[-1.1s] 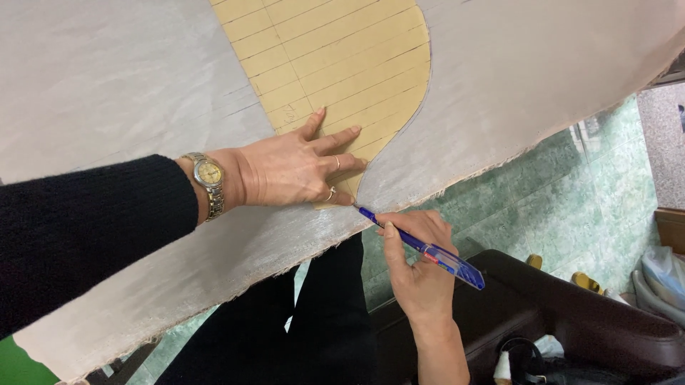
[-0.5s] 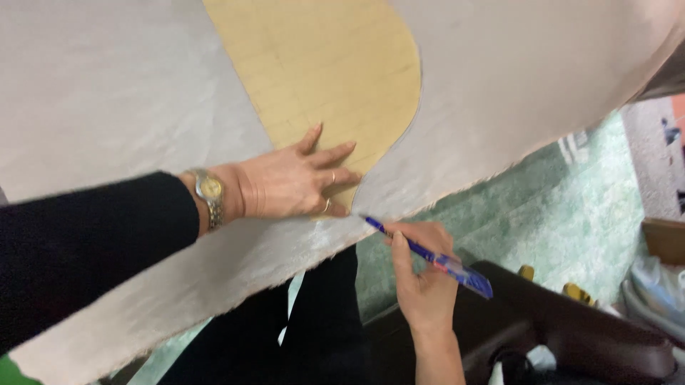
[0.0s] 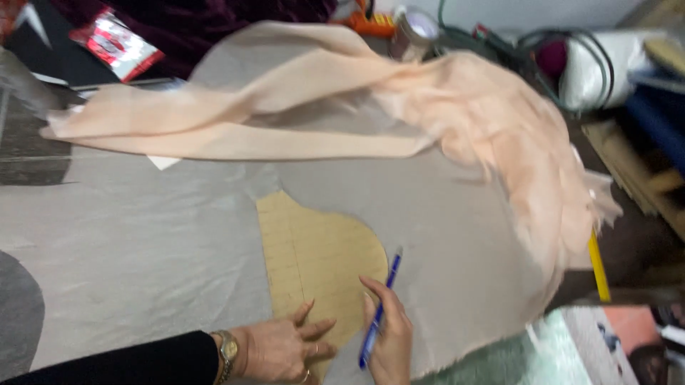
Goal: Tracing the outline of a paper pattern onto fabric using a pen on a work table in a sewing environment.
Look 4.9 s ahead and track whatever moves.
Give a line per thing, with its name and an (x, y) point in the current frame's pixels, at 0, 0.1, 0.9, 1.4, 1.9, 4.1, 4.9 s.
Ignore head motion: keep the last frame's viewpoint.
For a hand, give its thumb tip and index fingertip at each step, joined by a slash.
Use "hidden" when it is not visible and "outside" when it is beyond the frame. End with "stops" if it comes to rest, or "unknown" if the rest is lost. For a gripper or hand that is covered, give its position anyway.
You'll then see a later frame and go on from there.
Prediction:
blue ballpoint pen: (381, 307) (358, 271) (316, 233) (321, 238) (321, 238) hidden hidden
brown paper sleeve pattern: (319, 273) (317, 267) (322, 269) (326, 273) (326, 268) (326, 122) (332, 60)
left hand: (304, 383)/(300, 371) (304, 376)/(307, 368) (259, 348)/(325, 320) (274, 282)/(270, 267) (269, 284)/(266, 276) (295, 136)/(288, 133) (329, 158)/(319, 146)
right hand: (365, 299)/(363, 283) (343, 268)/(344, 252) (304, 235)/(301, 229) (309, 242)/(304, 234) (310, 238)/(305, 233) unknown

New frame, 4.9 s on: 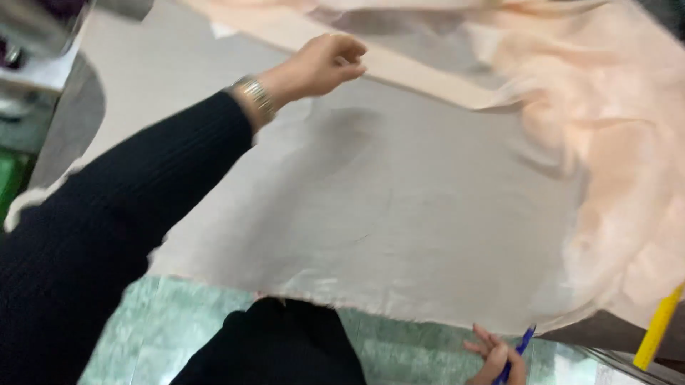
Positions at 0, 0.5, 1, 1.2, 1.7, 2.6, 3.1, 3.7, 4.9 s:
blue ballpoint pen: hidden (454, 284) (400, 129) (395, 82) (385, 81) (368, 76) (361, 67) (353, 67) outside
long yellow ruler: (659, 324) hidden hidden hidden hidden hidden hidden hidden outside
left hand: (360, 67)/(360, 53) (95, 230)/(100, 225) unknown

